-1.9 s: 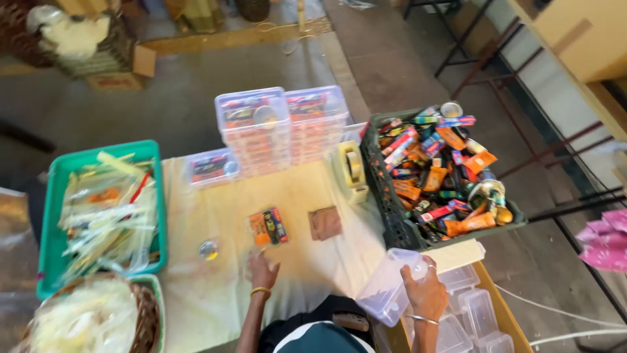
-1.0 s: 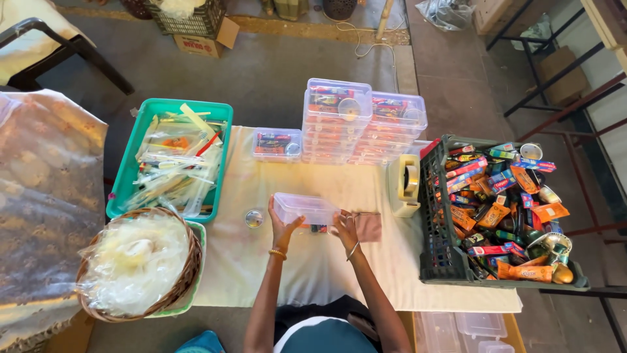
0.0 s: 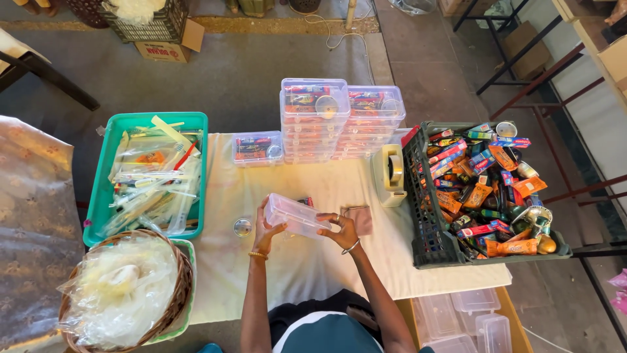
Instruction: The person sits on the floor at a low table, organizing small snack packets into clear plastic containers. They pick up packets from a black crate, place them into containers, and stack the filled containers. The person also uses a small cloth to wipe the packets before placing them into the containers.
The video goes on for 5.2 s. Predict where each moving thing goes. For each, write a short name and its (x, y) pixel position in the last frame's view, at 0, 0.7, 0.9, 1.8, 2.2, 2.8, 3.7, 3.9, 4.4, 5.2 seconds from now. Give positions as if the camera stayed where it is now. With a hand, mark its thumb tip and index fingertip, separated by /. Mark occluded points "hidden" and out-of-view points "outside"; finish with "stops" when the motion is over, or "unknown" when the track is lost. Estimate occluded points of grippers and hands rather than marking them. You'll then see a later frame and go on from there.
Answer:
clear hinged plastic container: (297, 217) (303, 227) (309, 235) (240, 205) (257, 206) (308, 225) (304, 216) stops
bundle of colorful packets: (304, 206) (304, 206) (304, 206) (302, 216) (308, 216) (367, 213) (304, 230) (304, 230) (300, 229) (299, 231)
left hand: (287, 225)/(270, 196) (279, 228)/(284, 193) (266, 230)/(284, 206) (226, 220)/(237, 216) (240, 217)/(248, 216) (304, 238)/(289, 222) (294, 229)/(290, 211) (296, 244)/(301, 219) (297, 242)/(302, 219) (290, 234)/(295, 222)
right hand: (318, 232)/(319, 219) (339, 213)/(331, 217) (344, 216)/(342, 218) (302, 227)/(299, 238) (310, 229)/(308, 234) (381, 218)/(377, 221) (321, 230)/(323, 232) (318, 231)/(320, 234) (309, 237)/(311, 214) (309, 234)/(302, 219)

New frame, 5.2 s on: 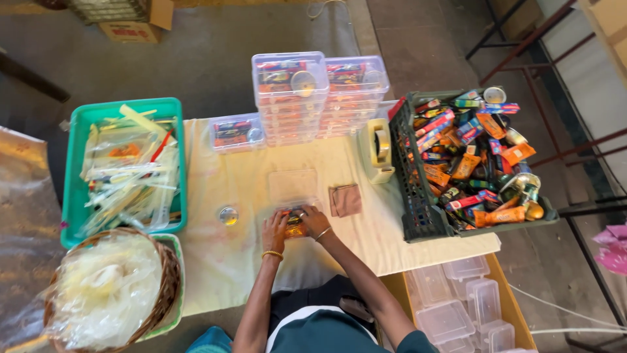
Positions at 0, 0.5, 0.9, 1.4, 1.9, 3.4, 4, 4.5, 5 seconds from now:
black crate of packets: (470, 165) (470, 165) (470, 165) (470, 165) (480, 172) (486, 182) (482, 188) (481, 191) (481, 184)
left hand: (284, 226)/(288, 214) (285, 225)/(286, 214) (287, 226)/(287, 215) (363, 209)/(354, 198) (446, 206)/(404, 184) (448, 175)/(413, 154) (430, 168)/(409, 140) (428, 169)/(407, 142) (357, 174)/(356, 172)
right hand: (304, 225)/(296, 210) (300, 228)/(295, 218) (314, 240)/(310, 223) (466, 243)/(491, 215) (481, 241)/(490, 231) (494, 254)/(523, 257) (481, 255)/(484, 253) (479, 256)/(487, 250) (494, 203)/(526, 210)

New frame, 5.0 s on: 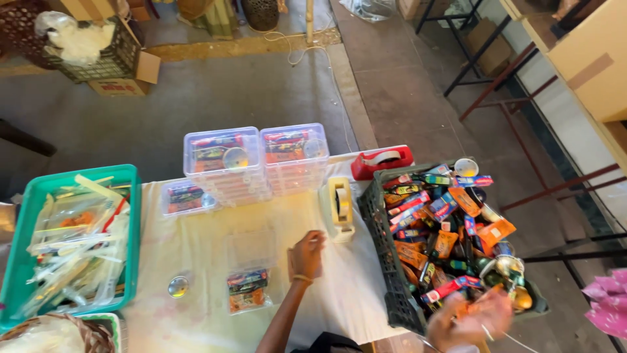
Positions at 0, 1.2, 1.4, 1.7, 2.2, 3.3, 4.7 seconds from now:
cream tape dispenser: (338, 208) (338, 208) (344, 224) (349, 230) (352, 256) stops
shorter stack of filled containers: (294, 157) (294, 157) (294, 157) (294, 157) (301, 154) (302, 160) (326, 170)
left hand: (324, 237)/(323, 233) (295, 211)/(283, 206) (297, 209)/(280, 203) (298, 216)/(280, 204) (300, 220)/(281, 201) (305, 219)/(280, 203) (319, 227)/(292, 198)
right hand: (456, 288)/(491, 297) (335, 191)/(340, 180) (328, 206)/(339, 188) (339, 216)/(347, 196) (341, 182)/(359, 163) (321, 209)/(320, 190) (361, 195)/(351, 195)

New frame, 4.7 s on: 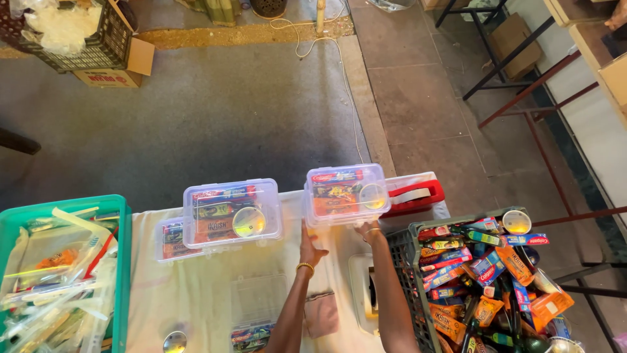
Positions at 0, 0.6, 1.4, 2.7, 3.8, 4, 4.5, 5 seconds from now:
shorter stack of filled containers: (345, 197) (350, 208) (354, 217) stops
taller stack of filled containers: (232, 215) (232, 215) (229, 218) (253, 220) (260, 224) (255, 233) (276, 221) (279, 221)
left hand: (330, 251)/(300, 217) (333, 262)/(306, 221) (257, 247)/(222, 236) (269, 259)/(240, 231) (231, 234)/(249, 225) (241, 234)/(251, 225) (250, 229)/(255, 221) (251, 232)/(253, 222)
right hand: (372, 210)/(361, 208) (383, 238)/(379, 231) (270, 244)/(285, 218) (277, 237)/(292, 222) (286, 250)/(296, 230) (288, 248)/(297, 232) (292, 247)/(299, 237) (294, 244)/(300, 232)

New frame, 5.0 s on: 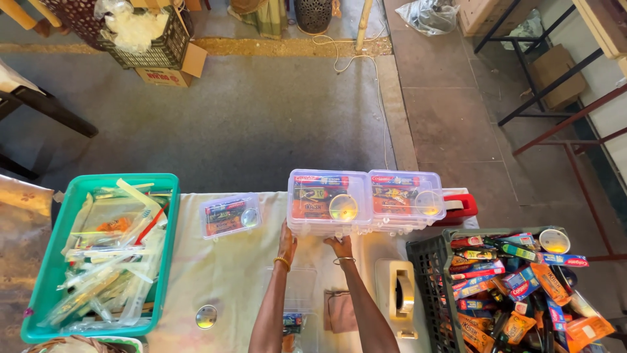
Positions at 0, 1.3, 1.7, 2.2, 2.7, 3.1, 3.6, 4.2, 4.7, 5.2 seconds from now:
clear hinged plastic container: (296, 311) (296, 311) (296, 311) (296, 311) (296, 311) (283, 302) (288, 313) (317, 312) stops
taller stack of filled containers: (328, 202) (329, 202) (329, 202) (329, 202) (329, 202) (329, 202) (329, 202) (329, 202) (351, 186) (350, 181)
closed filled plastic container: (230, 216) (230, 216) (223, 221) (247, 221) (258, 213) (270, 205) stops
left hand: (287, 221)/(288, 214) (222, 224)/(203, 227) (221, 222)/(216, 221) (245, 222)/(231, 220) (248, 218)/(234, 218) (271, 284)/(248, 268) (266, 308)/(256, 295) (303, 275)/(288, 253) (334, 228)/(310, 196) (330, 229)/(310, 196)
right hand: (324, 239)/(331, 228) (280, 232)/(282, 233) (256, 221)/(265, 213) (274, 226)/(283, 218) (275, 221)/(289, 216) (286, 278)/(301, 258) (295, 320)/(313, 288) (368, 232)/(375, 230) (371, 211)/(374, 206) (369, 212)/(371, 207)

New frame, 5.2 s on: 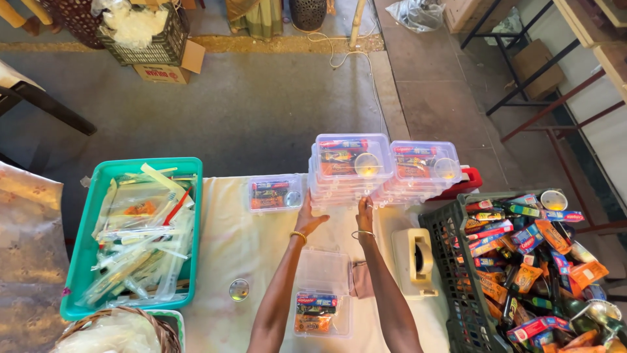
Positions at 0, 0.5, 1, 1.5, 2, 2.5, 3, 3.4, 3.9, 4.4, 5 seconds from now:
clear hinged plastic container: (322, 295) (322, 295) (316, 292) (305, 273) (306, 272) (306, 276) (312, 278) (310, 279) (310, 277) (312, 277) (312, 270)
small round clear cup: (239, 289) (239, 289) (239, 289) (239, 289) (239, 289) (237, 300) (274, 264) (266, 268) (280, 295) (354, 281) (334, 299)
left hand: (331, 216)/(309, 186) (316, 239)/(303, 218) (294, 292)/(289, 278) (296, 285)/(284, 264) (270, 300)/(264, 285) (245, 302)/(229, 299) (275, 291)/(267, 265) (270, 277)/(267, 254) (290, 291)/(283, 278) (327, 321)/(323, 291) (310, 311)/(315, 301)
right hand: (366, 199)/(367, 195) (351, 229)/(362, 223) (338, 270)/(346, 270) (332, 274)/(342, 261) (316, 290)/(319, 270) (307, 297)/(321, 272) (311, 306)/(321, 287) (310, 311)/(313, 299) (313, 297)/(314, 288) (349, 274)/(354, 271) (328, 295)/(336, 287)

